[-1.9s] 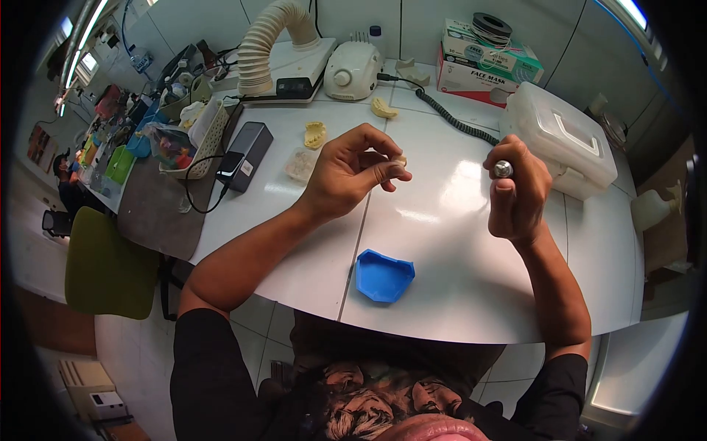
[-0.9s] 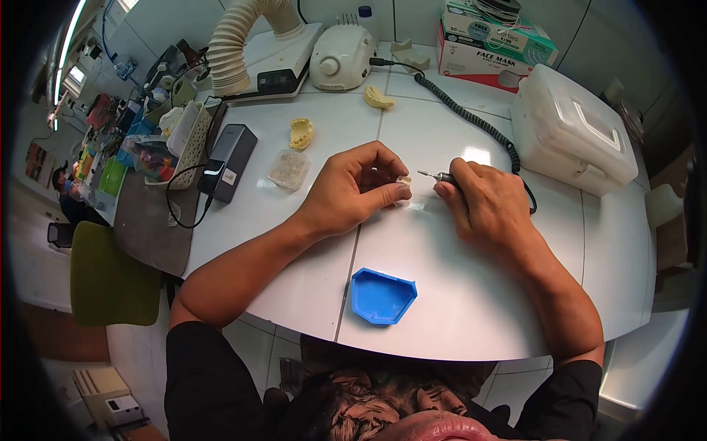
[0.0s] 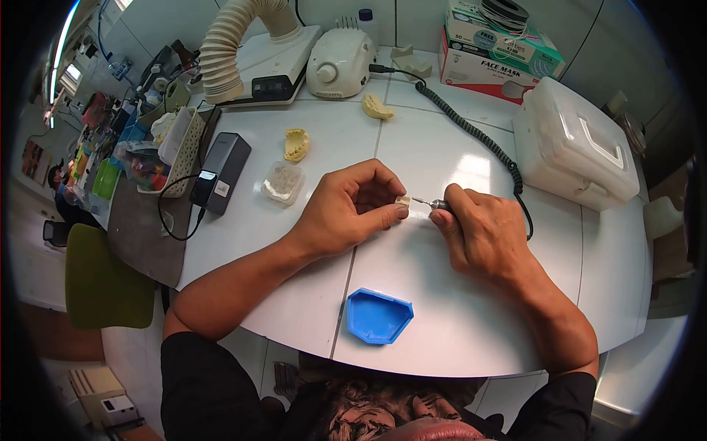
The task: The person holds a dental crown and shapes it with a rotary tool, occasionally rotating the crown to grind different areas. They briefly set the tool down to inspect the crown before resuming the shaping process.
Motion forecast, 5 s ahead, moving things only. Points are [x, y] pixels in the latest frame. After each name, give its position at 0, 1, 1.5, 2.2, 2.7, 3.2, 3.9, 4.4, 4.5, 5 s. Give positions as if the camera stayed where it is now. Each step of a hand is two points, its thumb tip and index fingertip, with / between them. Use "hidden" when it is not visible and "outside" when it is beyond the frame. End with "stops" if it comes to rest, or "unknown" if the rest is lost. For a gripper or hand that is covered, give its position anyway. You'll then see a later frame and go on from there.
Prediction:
left hand: [402, 214]/[399, 196] [401, 217]/[398, 200] [402, 216]/[398, 199] [400, 215]/[399, 201] [399, 214]/[399, 198] [400, 213]/[401, 194] [396, 197]/[396, 186] unknown

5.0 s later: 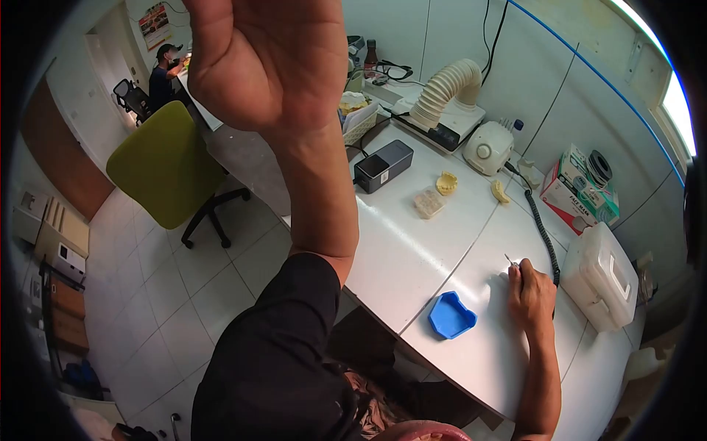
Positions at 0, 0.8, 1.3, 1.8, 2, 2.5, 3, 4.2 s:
corded rotary tool handpiece: [516, 267] [517, 268] [531, 279] [532, 276] [530, 277] [528, 276] [535, 268] [530, 269]
left hand: outside outside [520, 252]/[526, 245] [517, 261]/[523, 254] [518, 262]/[522, 254] [516, 262]/[518, 256] [515, 257]/[518, 249] [516, 259]/[518, 250]
right hand: [515, 266]/[523, 278] [514, 267]/[522, 278] [527, 281]/[533, 291] [524, 276]/[535, 287] [526, 277]/[535, 289] [523, 276]/[532, 288] [534, 269]/[535, 285] [527, 271]/[533, 286]

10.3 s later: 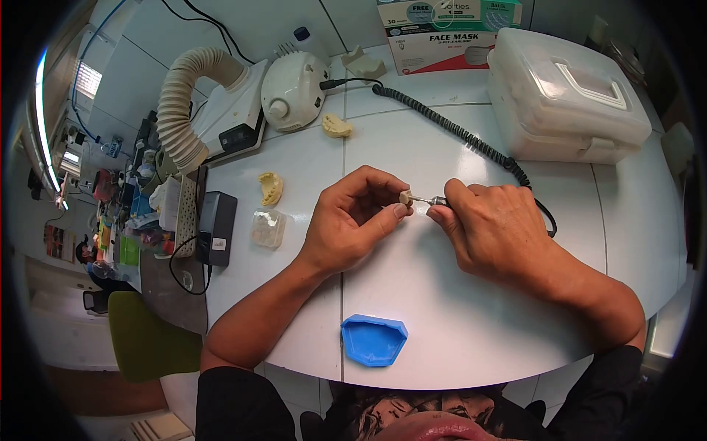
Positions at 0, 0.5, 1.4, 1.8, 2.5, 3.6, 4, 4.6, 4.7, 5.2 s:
left hand: [401, 209]/[403, 193] [404, 211]/[407, 191] [404, 216]/[405, 196] [403, 216]/[404, 197] [402, 215]/[404, 198] [399, 203]/[398, 190] [402, 207]/[399, 191] [407, 213]/[403, 205] stops

